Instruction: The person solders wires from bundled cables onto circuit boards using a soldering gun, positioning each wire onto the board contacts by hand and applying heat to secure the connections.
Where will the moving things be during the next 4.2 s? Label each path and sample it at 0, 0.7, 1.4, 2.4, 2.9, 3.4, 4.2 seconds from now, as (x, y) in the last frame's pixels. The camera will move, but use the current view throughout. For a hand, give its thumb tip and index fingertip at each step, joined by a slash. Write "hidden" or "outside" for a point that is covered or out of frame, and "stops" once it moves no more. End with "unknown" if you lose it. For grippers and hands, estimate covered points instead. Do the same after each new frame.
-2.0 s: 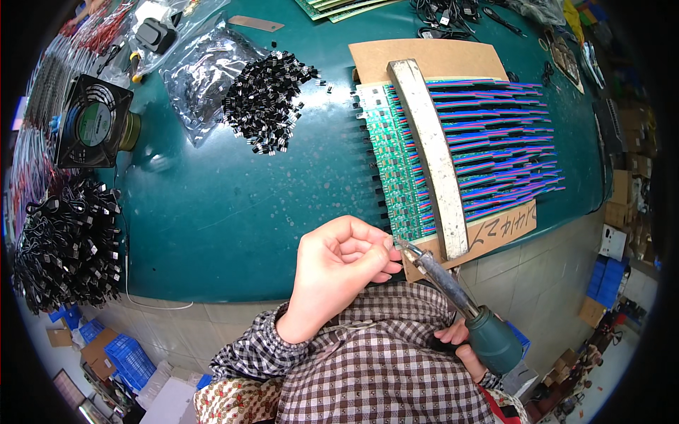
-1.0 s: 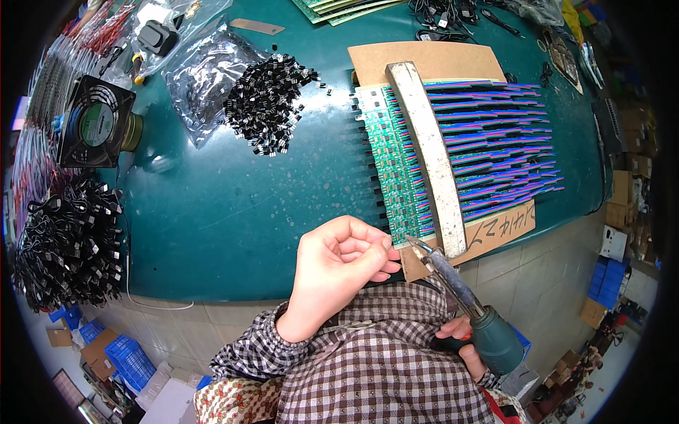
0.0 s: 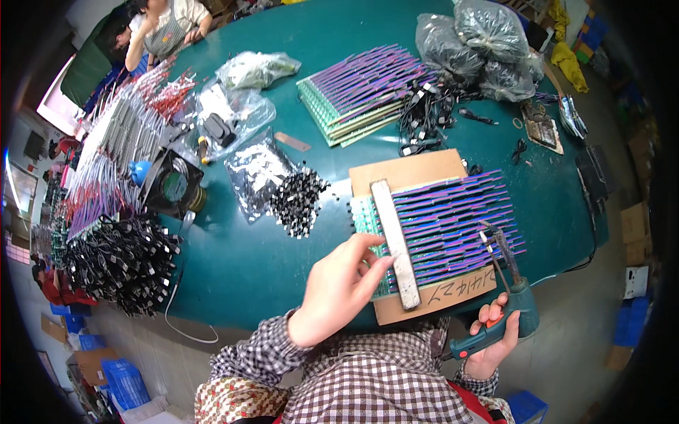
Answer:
green soldering gun: (519, 299) (534, 290) (548, 273) (548, 270) (551, 267) (551, 269) (545, 267)
metal weight bar: (396, 244) (392, 247) (426, 243) stops
bunch of black USB cables: (426, 119) (426, 119) (444, 109) (414, 123) (426, 125) (448, 110) (460, 201)
left hand: (386, 264)/(375, 243) (406, 242)/(398, 223) (464, 132)/(467, 105) (449, 127)/(457, 105) (453, 146)/(460, 115) (458, 98)/(449, 79) (450, 222)/(456, 200)
right hand: (520, 309)/(502, 298) (535, 302)/(517, 289) (548, 280)/(536, 269) (547, 276)/(537, 265) (550, 272)/(538, 260) (548, 272)/(539, 260) (544, 271)/(534, 261)

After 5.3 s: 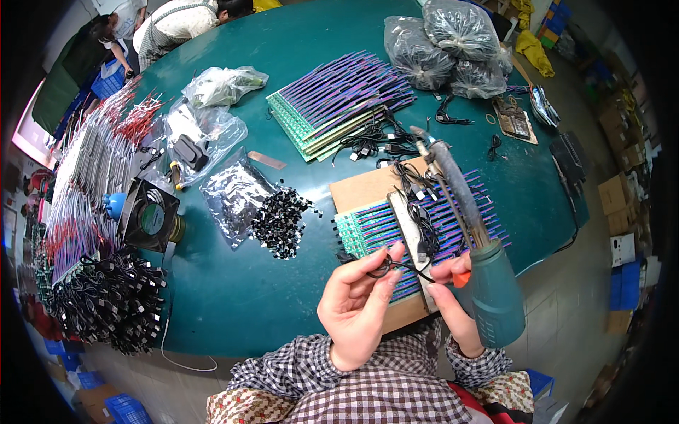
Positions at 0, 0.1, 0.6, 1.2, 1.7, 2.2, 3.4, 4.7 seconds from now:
green soldering gun: (490, 267) (495, 263) (485, 208) (454, 243) (448, 229) (452, 239) (468, 254) (467, 268)
coiled black USB cable: (382, 267) (382, 266) (376, 314) (389, 301) (392, 299) (392, 300) (377, 295) (325, 223)
left hand: (392, 279)/(377, 252) (396, 287)/(382, 260) (386, 294)/(387, 284) (389, 289)/(394, 283) (396, 298)/(391, 290) (397, 298)/(393, 292) (383, 294)/(384, 289) (341, 223)/(337, 224)
right hand: (428, 293)/(456, 261) (434, 290)/(456, 264) (432, 265)/(445, 228) (407, 283)/(420, 261) (410, 275)/(422, 244) (405, 287)/(418, 261) (419, 289)/(433, 271) (461, 291)/(444, 283)

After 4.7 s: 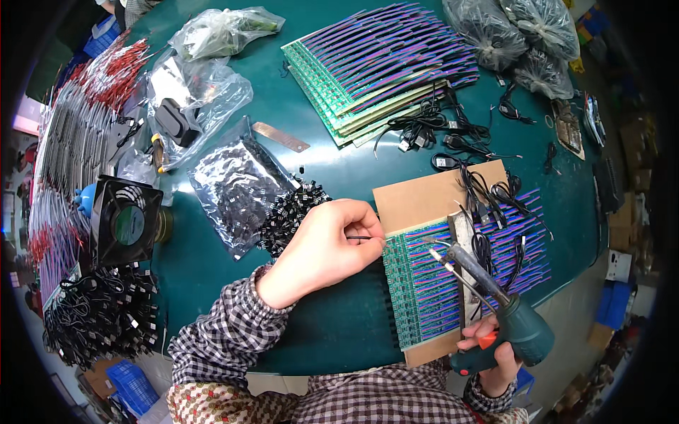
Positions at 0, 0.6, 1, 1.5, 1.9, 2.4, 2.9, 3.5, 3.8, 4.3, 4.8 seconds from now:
green soldering gun: (515, 316) (508, 316) (501, 314) (492, 314) (491, 315) (499, 312) (504, 311) (490, 322) (488, 323) (485, 322) (515, 325)
coiled black USB cable: (359, 237) (368, 227) (368, 225) (368, 226) (368, 226) (367, 226) (361, 246) stops
right hand: (506, 345)/(485, 321) (490, 343)/(481, 316) (485, 343)/(477, 316) (471, 341)/(471, 311) (469, 343)/(469, 314) (476, 342)/(468, 313) (489, 341)/(472, 318) (471, 351)/(466, 324) (467, 350)/(468, 318) (455, 354)/(462, 318) (493, 357)/(480, 325)

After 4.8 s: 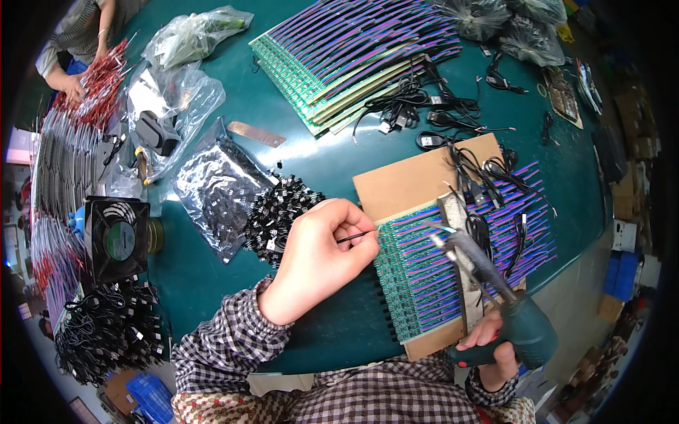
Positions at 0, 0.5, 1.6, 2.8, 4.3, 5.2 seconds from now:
green soldering gun: (520, 313) (565, 302) (532, 297) (529, 315) (524, 308) (489, 326)
coiled black USB cable: (348, 238) (288, 240) stops
coiled black USB cable: (478, 233) (478, 235) (444, 346) (447, 350) (368, 257) (355, 255)
left hand: (371, 238)/(365, 231) (483, 251)/(472, 217) (442, 362)/(446, 340) (439, 338)/(440, 334) (377, 261)/(372, 252) (374, 245)/(365, 243)
right hand: (497, 348)/(482, 313) (563, 324)/(543, 294) (461, 345)/(488, 310) (462, 341)/(488, 322) (485, 340)/(491, 315) (462, 353)/(459, 340)

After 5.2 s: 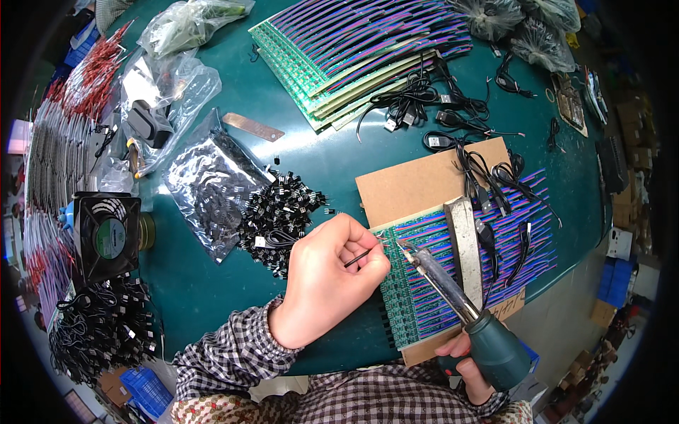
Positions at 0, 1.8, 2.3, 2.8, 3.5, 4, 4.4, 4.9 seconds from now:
green soldering gun: (488, 334) (488, 329) (496, 330) (487, 336) (481, 337) (485, 337) (504, 344) (561, 324)
coiled black USB cable: (355, 259) (357, 263) (356, 261) (353, 254) (355, 251) (354, 250) (350, 249) (297, 253)
coiled black USB cable: (488, 244) (488, 244) (488, 244) (488, 244) (488, 244) (488, 244) (488, 244) (497, 272)
left hand: (376, 249)/(367, 247) (378, 253)/(368, 251) (376, 248)/(368, 249) (378, 250)/(371, 247) (381, 250)/(371, 246) (380, 250)/(370, 246) (380, 250)/(370, 246) (473, 266)/(496, 251)
right hand: (461, 361)/(457, 346) (461, 359)/(464, 321) (471, 359)/(461, 329) (462, 364)/(456, 344) (452, 364)/(458, 346) (457, 366)/(456, 353) (478, 371)/(466, 358) (553, 348)/(541, 313)

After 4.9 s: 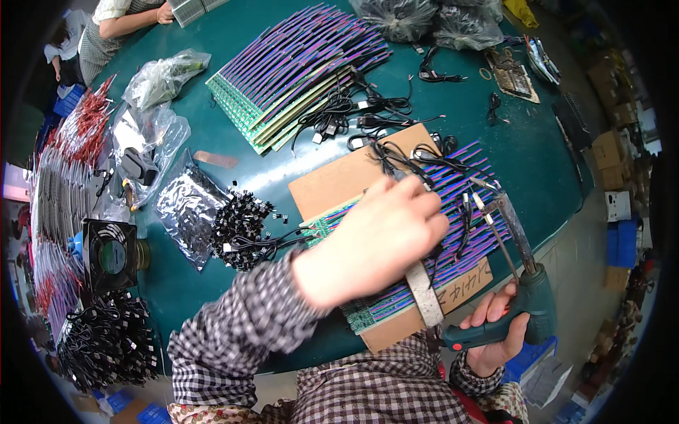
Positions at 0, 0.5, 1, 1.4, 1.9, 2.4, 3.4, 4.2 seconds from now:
green soldering gun: (534, 288) (534, 289) (518, 288) (516, 279) (479, 279) (486, 273) (471, 276) (451, 272)
coiled black USB cable: (435, 246) (351, 271) (391, 279) (391, 298) (390, 325) (367, 380) (399, 326) hidden
left hand: (410, 245)/(429, 226) (340, 285)/(334, 272) (383, 282)/(385, 275) (389, 285)/(387, 275) (388, 322)/(393, 314) (389, 323)/(394, 313) (394, 327)/(396, 321) (332, 305)/(329, 296)
right hand: (530, 315)/(508, 281) (531, 314)/(508, 278) (506, 320)/(486, 283) (501, 307)/(484, 270) (421, 315)/(438, 288) (416, 318)/(447, 273) (405, 320)/(427, 287) (392, 318)/(415, 273)

